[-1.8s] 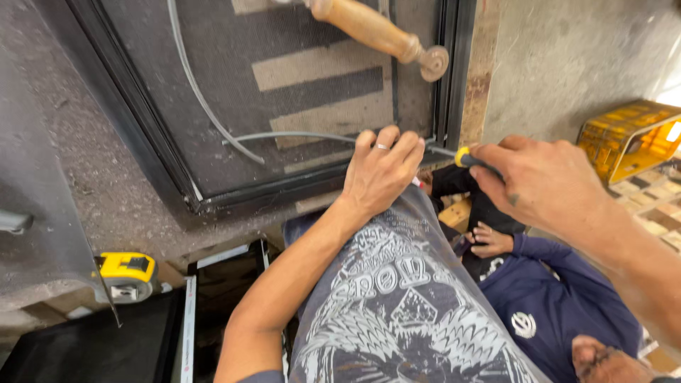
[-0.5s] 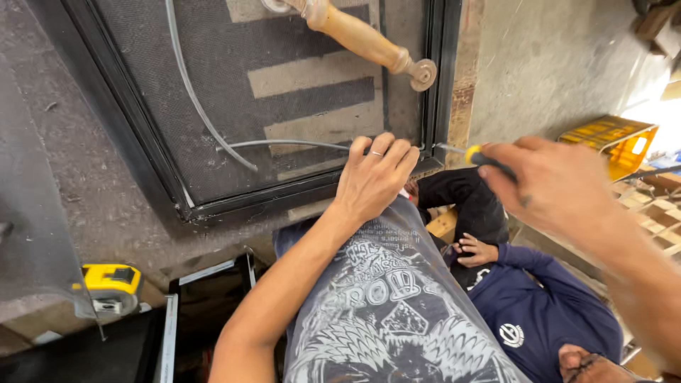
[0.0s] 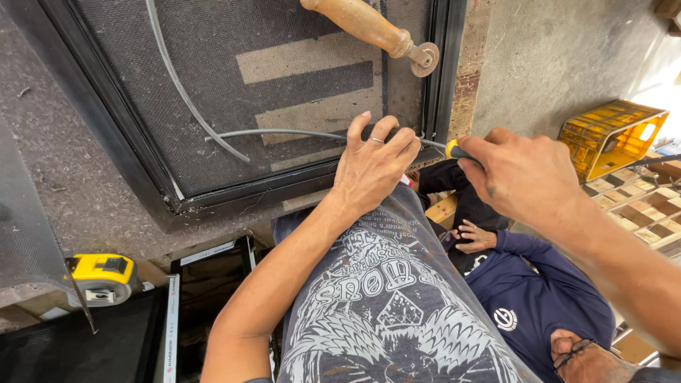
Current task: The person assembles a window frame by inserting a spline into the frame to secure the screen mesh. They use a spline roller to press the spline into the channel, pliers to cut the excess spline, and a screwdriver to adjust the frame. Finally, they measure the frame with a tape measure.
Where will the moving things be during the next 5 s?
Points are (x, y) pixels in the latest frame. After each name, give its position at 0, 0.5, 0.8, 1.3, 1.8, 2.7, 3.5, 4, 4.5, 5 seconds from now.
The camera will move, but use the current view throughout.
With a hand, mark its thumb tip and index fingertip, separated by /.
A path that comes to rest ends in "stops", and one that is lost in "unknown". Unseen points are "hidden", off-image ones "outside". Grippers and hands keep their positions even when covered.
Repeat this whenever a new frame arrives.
yellow and grey screwdriver: (461, 151) (461, 160) (466, 151) (453, 159) (450, 154) (455, 149) (454, 147) (451, 145) (489, 63) outside
grey rubber spline: (303, 132) (309, 132) (304, 128) (302, 132) (298, 133) (308, 130) (316, 126) (316, 127) (311, 123) (314, 142)
left hand: (405, 158)/(413, 147) (405, 158)/(414, 147) (400, 156)/(406, 142) (402, 159)/(408, 148) (404, 159)/(408, 149) (399, 156)/(404, 147) (402, 156)/(404, 152) (401, 155)/(401, 151) (408, 175)/(404, 159) (333, 180)/(324, 172)
right hand: (465, 167)/(468, 151) (465, 181)/(472, 159) (469, 170)/(463, 145) (461, 177)/(458, 152) (449, 170)/(448, 149) (468, 178)/(450, 144) (469, 167)/(452, 151) (456, 172)/(442, 152) (474, 94)/(487, 38) (400, 20)/outside

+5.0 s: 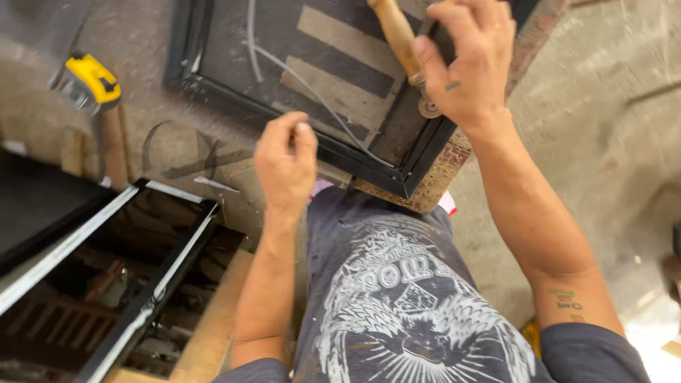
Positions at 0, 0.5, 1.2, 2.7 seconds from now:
yellow and grey screwdriver: (442, 37) (433, 40) (421, 44) (421, 44)
wooden-handled spline roller: (397, 37) (425, 47) (412, 147) (416, 145)
grey rubber spline: (319, 99) (319, 99) (300, 128) (331, 99)
left hand: (311, 126)/(308, 116) (303, 124)/(302, 129) (242, 105)/(243, 91) (257, 90)/(240, 87)
right hand: (432, 51)/(444, 14) (431, 55)/outside (400, 174)/(402, 130) (398, 171)/(405, 131)

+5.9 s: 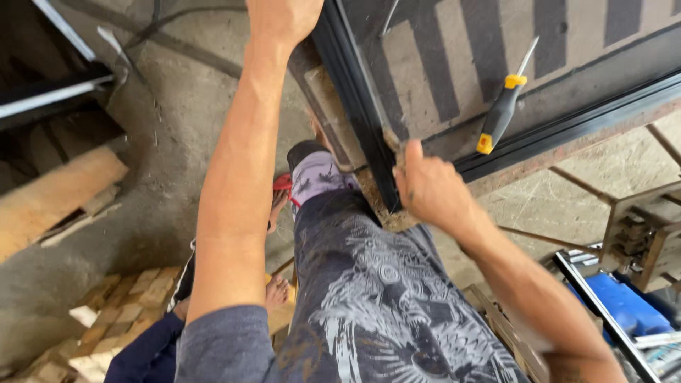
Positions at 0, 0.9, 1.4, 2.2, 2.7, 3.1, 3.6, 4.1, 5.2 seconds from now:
wooden-handled spline roller: (417, 181) (403, 141) (432, 198) (412, 142) (401, 118) (398, 104) (391, 71) (384, 42) (434, 127)
grey rubber spline: hidden hidden hidden (344, 24) (338, 12) (346, 6) outside stops
right hand: (396, 174)/(414, 163) (376, 127)/(396, 103) (390, 160)/(407, 141) (375, 102)/(396, 72) (379, 103)/(397, 87) (368, 80)/(387, 66) (350, 43)/(369, 23) (343, 17)/(367, 2) (423, 129)/(446, 93)

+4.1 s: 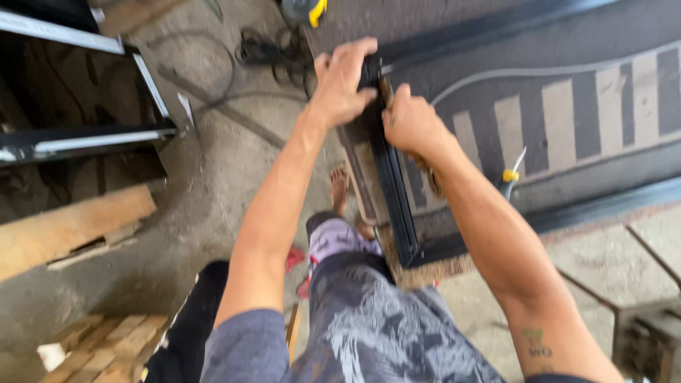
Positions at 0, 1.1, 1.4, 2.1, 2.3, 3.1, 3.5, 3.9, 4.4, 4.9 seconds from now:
yellow and grey screwdriver: (508, 184) (508, 184) (505, 194) (422, 90) (416, 83) (399, 70) (427, 68) (413, 75) (397, 70) (426, 80)
wooden-handled spline roller: (412, 138) (448, 201) (454, 218) stops
left hand: (370, 102)/(371, 49) (369, 103)/(366, 50) (372, 110)/(372, 99) (408, 89)/(423, 85) (407, 87)/(421, 83) (397, 81)/(419, 78) (402, 86)/(427, 84) (401, 86)/(429, 83) (395, 82)/(425, 83) (429, 104)/(438, 86)
right hand: (385, 119)/(402, 112) (440, 201)/(458, 176) (479, 195)/(524, 186) (425, 96)/(418, 74) (420, 90)/(411, 70) (398, 72)/(403, 65) (418, 76)/(419, 57) (404, 80)/(401, 65) (388, 70)/(397, 68) (414, 82)/(413, 67)

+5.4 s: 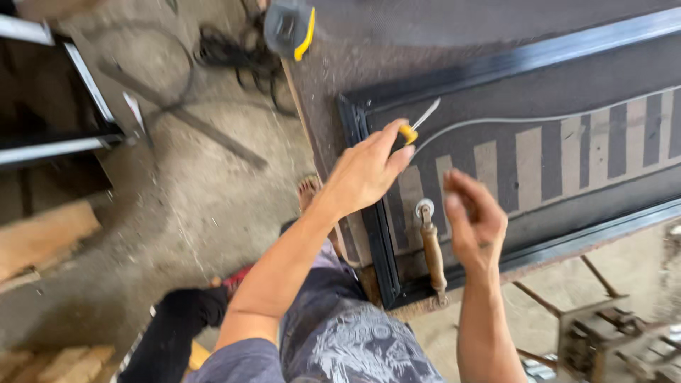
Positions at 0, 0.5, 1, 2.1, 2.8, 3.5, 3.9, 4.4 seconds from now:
yellow and grey screwdriver: (402, 138) (374, 36) stops
wooden-handled spline roller: (433, 255) (429, 249) (484, 301) (473, 286) (469, 283) (471, 279) (480, 281) (474, 277)
left hand: (408, 145)/(403, 121) (435, 136)/(438, 111) unknown
right hand: (447, 197)/(451, 174) (421, 268)/(449, 252) (465, 293)/(479, 294) (457, 280)/(469, 284) (453, 280)/(464, 281) stops

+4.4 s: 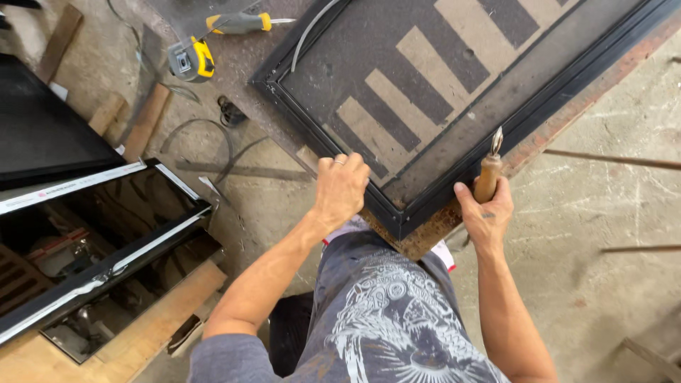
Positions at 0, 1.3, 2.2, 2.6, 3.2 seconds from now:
wooden-handled spline roller: (487, 179) (432, 101) stops
yellow tape measure: (190, 60) (267, 169) (256, 157) (160, 153) (212, 115)
left hand: (360, 171)/(357, 172) (255, 166)/(264, 131) (248, 167)/(253, 134) (191, 163)/(192, 138) (222, 119)/(217, 95)
right hand: (461, 188)/(481, 186) (312, 166)/(314, 148) (347, 121)/(340, 125) outside outside

